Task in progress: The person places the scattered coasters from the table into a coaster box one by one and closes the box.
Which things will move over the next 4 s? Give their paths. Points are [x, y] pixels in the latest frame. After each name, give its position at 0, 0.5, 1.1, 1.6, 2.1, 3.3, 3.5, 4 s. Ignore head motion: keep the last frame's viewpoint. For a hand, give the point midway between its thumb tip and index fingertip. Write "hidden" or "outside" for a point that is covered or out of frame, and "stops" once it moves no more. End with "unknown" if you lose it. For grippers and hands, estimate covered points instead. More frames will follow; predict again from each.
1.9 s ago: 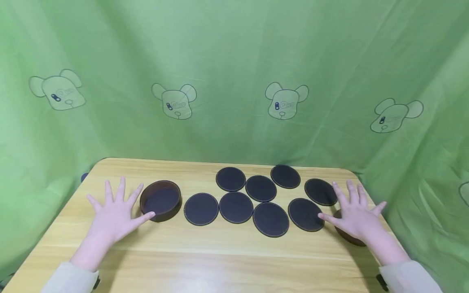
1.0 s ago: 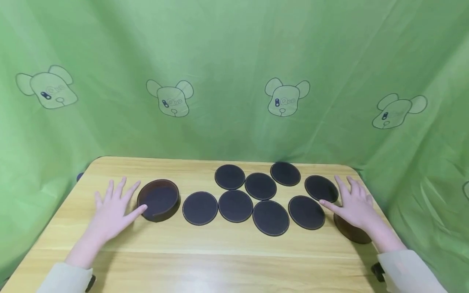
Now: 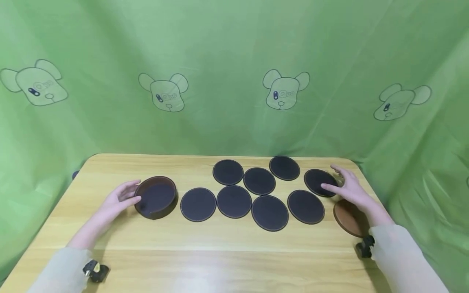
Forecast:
round black coaster: [320, 183] [320, 183] [321, 182] [320, 182] [321, 182] [298, 168] [289, 168] [261, 167]
right hand: [336, 174] [333, 180] [330, 183] [330, 183] [330, 182] [307, 168] [298, 167] [272, 166]

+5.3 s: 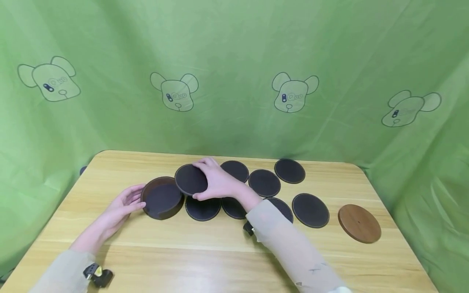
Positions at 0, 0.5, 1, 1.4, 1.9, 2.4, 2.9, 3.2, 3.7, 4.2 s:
round black coaster: [192, 180] [172, 189] [164, 194] [161, 195] [162, 200] stops
right hand: [205, 178] [187, 186] [178, 192] [175, 193] [174, 192] [175, 191] [187, 191] [196, 194] [209, 201] [213, 203]

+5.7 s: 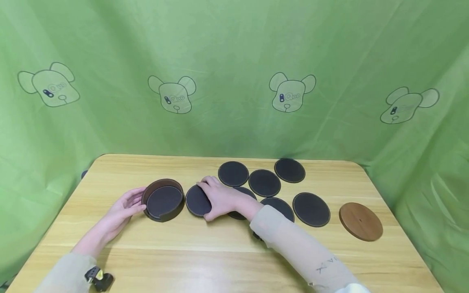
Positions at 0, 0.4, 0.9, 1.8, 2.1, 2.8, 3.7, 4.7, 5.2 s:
round black coaster: [202, 200] [200, 194] [187, 193] [164, 196] [162, 197] [161, 197] [163, 202] stops
right hand: [213, 198] [211, 191] [198, 190] [177, 195] [175, 195] [172, 196] [174, 192] [210, 173] [229, 168]

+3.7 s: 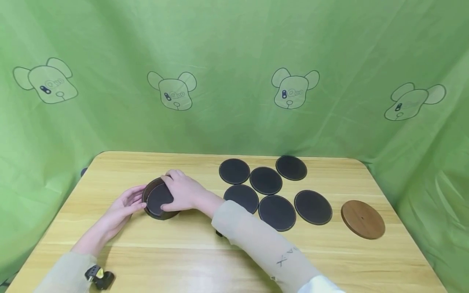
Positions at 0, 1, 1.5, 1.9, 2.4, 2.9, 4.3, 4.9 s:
round black coaster: [234, 171] [234, 171] [234, 171] [234, 171] [234, 172] [234, 171] [235, 169] [227, 166]
right hand: [175, 190] [211, 171] [230, 166] [239, 167] [242, 169] [241, 170] [243, 168] [235, 164]

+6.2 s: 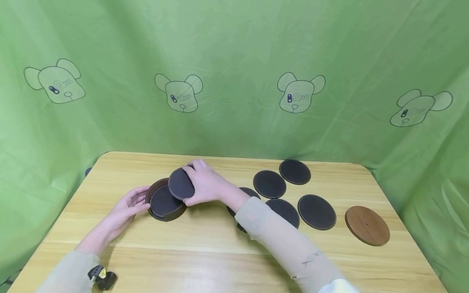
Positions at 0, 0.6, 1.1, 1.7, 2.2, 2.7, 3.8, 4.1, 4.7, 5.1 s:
round black coaster: [185, 184] [172, 193] [167, 196] [165, 196] [165, 196] [166, 200] stops
right hand: [196, 183] [183, 190] [178, 196] [177, 196] [175, 195] [176, 194] [204, 190] [220, 190] [242, 196] [251, 201]

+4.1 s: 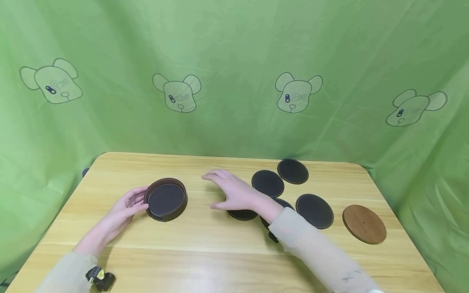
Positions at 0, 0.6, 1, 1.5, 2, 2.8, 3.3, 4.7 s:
round black coaster: [243, 205] [243, 205] [243, 205] [243, 204] [242, 204] [233, 193] [217, 184] [169, 192]
right hand: [218, 190] [240, 196] [249, 201] [250, 203] [248, 203] [242, 192] [226, 183] [180, 192]

